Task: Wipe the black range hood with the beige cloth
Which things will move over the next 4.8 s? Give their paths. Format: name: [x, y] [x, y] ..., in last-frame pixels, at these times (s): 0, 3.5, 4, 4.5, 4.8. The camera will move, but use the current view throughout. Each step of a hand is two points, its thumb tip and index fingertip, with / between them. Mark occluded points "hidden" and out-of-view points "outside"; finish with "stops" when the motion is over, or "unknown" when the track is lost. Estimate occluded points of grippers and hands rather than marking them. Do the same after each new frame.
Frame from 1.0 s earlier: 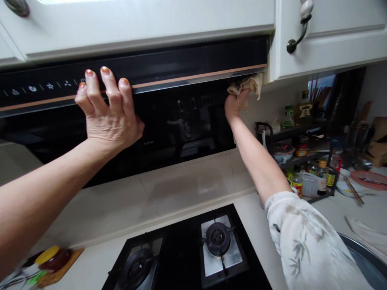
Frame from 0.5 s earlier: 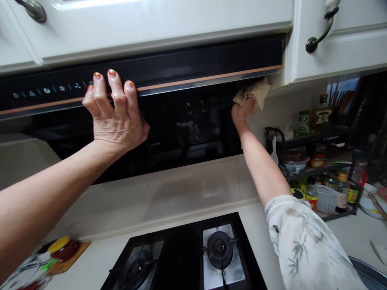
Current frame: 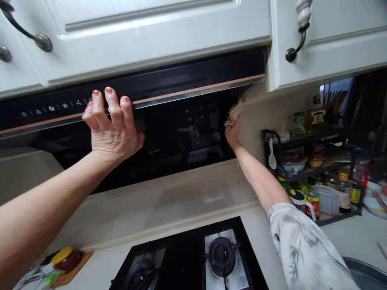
beige cloth: hidden [248, 106] [196, 80] [67, 118] outside
left hand: [139, 132]/[122, 95] [137, 133]/[123, 98] [130, 140]/[115, 103] [22, 158]/outside [24, 156]/outside

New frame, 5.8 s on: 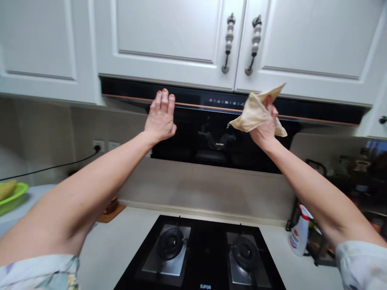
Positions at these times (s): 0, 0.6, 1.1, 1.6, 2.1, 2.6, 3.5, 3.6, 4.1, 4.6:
beige cloth: [258, 112] [118, 96] [108, 98] [201, 104] [326, 118] [284, 117] [206, 114] [233, 117] [334, 129] [285, 120]
left hand: [175, 126]/[172, 95] [120, 206]/[130, 196] [98, 226]/[106, 222] [170, 194]/[174, 192] [197, 154]/[204, 144] [198, 122]/[187, 98] [187, 119]/[181, 95] [187, 124]/[182, 95] [188, 124]/[182, 95] [191, 122]/[183, 94]
right hand: [248, 115]/[244, 109] [119, 99]/[113, 93] [105, 101]/[101, 91] [200, 109]/[193, 98] [315, 125]/[324, 108] unknown

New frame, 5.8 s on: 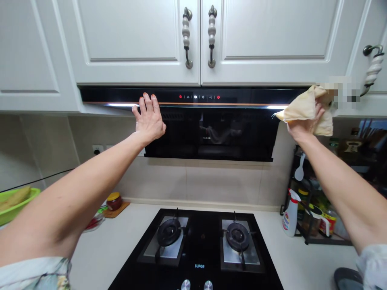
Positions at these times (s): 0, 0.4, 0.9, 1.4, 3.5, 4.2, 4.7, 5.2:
beige cloth: [308, 110] [268, 110] [271, 112] [280, 110] [249, 107] [304, 110] [252, 109] [303, 131]
left hand: [169, 121]/[153, 94] [204, 125]/[213, 101] [211, 122]/[216, 93] [213, 125]/[217, 100] [155, 110]/[147, 90] [154, 110]/[146, 90] [155, 112]/[146, 90] [162, 121]/[152, 102]
right hand: [288, 113]/[307, 94] [253, 114]/[256, 99] [258, 116]/[262, 101] [260, 112]/[268, 96] [234, 111]/[237, 96] [287, 110]/[296, 96] [242, 113]/[242, 101] [290, 133]/[294, 123]

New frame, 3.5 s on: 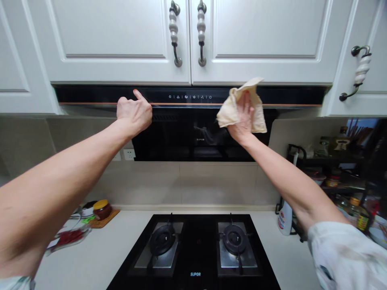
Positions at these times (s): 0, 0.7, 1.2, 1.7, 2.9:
beige cloth: [242, 108] [297, 110] [245, 110] [296, 131] [229, 261]
left hand: [143, 112]/[133, 90] [142, 111]/[132, 90] [143, 114]/[133, 90] [150, 123]/[139, 103] [229, 240]/[235, 239]
right hand: [227, 112]/[229, 96] [280, 110]/[289, 96] [236, 114]/[235, 101] [283, 134]/[287, 123] [249, 256]/[248, 248]

